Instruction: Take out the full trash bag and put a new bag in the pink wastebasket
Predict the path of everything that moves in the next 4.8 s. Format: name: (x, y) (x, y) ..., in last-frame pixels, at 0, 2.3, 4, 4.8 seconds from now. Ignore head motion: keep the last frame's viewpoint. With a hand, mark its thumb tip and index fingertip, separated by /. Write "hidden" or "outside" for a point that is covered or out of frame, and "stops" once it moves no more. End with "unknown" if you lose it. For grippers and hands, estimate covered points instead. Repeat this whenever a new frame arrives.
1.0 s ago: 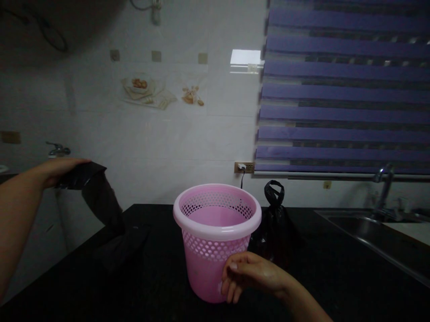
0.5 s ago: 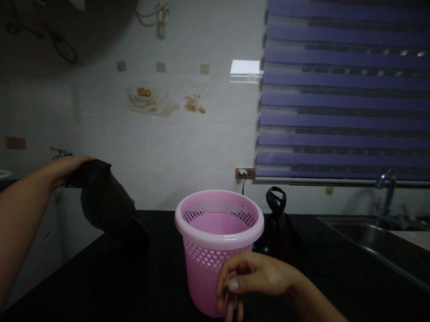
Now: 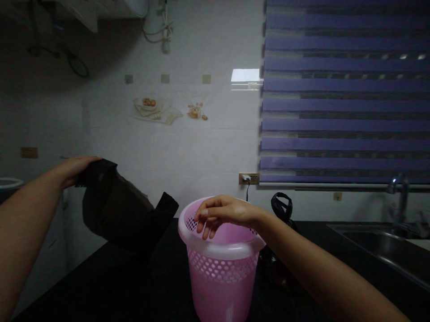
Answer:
empty black plastic bag: (122, 213) (128, 208) (148, 207) (158, 203)
left hand: (106, 161)/(104, 164) (111, 148)/(108, 151) (117, 152)/(118, 153) (129, 154)/(131, 157)
right hand: (198, 214)/(197, 222) (184, 192)/(184, 186) (202, 184)/(199, 176) (210, 180)/(209, 175)

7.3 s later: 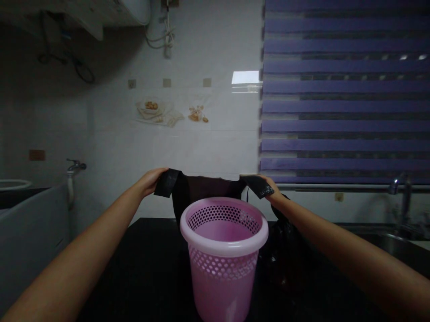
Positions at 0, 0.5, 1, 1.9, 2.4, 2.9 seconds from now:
empty black plastic bag: (210, 190) (212, 190) (217, 192) (224, 203) (222, 207) (221, 207)
left hand: (171, 170)/(172, 172) (177, 175)/(177, 177) (181, 178)/(181, 181) (183, 199)/(184, 202) (180, 212)/(183, 211) (178, 217)/(182, 216)

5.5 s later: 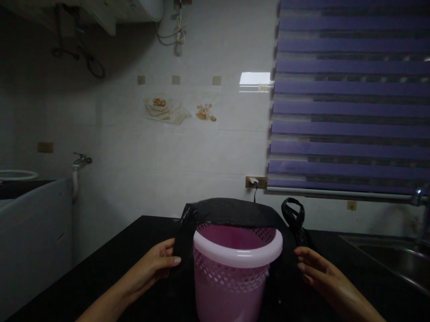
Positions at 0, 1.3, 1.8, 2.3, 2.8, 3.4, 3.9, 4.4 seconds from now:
empty black plastic bag: (234, 214) (234, 217) (234, 218) (233, 219) (233, 221) (233, 223) (234, 224) (235, 227)
left hand: (184, 260)/(192, 244) (182, 270)/(191, 250) (183, 273)/(191, 254) (182, 274)/(190, 256) (183, 277)/(192, 259) (183, 280)/(192, 261) (182, 284)/(193, 261) (182, 286)/(191, 266)
right hand: (296, 261)/(295, 253) (292, 266)/(304, 269) (291, 269)/(304, 272) (293, 268)/(304, 274) (293, 273)/(304, 276) unknown

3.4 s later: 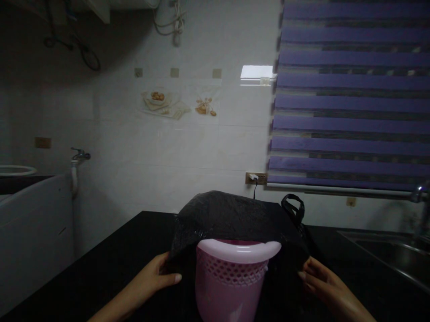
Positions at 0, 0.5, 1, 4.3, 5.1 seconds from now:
empty black plastic bag: (234, 219) (234, 220) (236, 223) (237, 235) (236, 234)
left hand: (183, 275)/(192, 257) (183, 279)/(193, 256) (182, 281)/(192, 261) (178, 295)/(188, 274) (163, 313)/(183, 279)

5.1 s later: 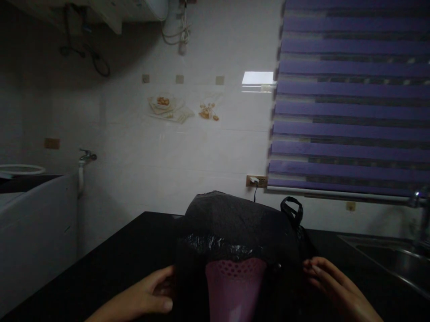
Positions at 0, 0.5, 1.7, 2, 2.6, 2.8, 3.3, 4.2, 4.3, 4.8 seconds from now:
empty black plastic bag: (236, 233) (232, 232) (231, 235) (231, 236) (231, 237) (230, 237) (231, 240) (231, 242) stops
left hand: (169, 302)/(187, 274) (179, 246)/(188, 247) (182, 241)/(187, 243) (183, 244)/(187, 250) (180, 250)/(183, 251) (181, 251)/(186, 250) (178, 250)/(184, 248) stops
right hand: (309, 264)/(308, 265) (283, 239)/(278, 233) (267, 243)/(256, 240) (269, 243)/(257, 241) (272, 243)/(263, 243) (275, 244)/(265, 244) (279, 246)/(269, 245) (283, 245)/(275, 246) (284, 245)/(276, 246) (288, 246)/(280, 249)

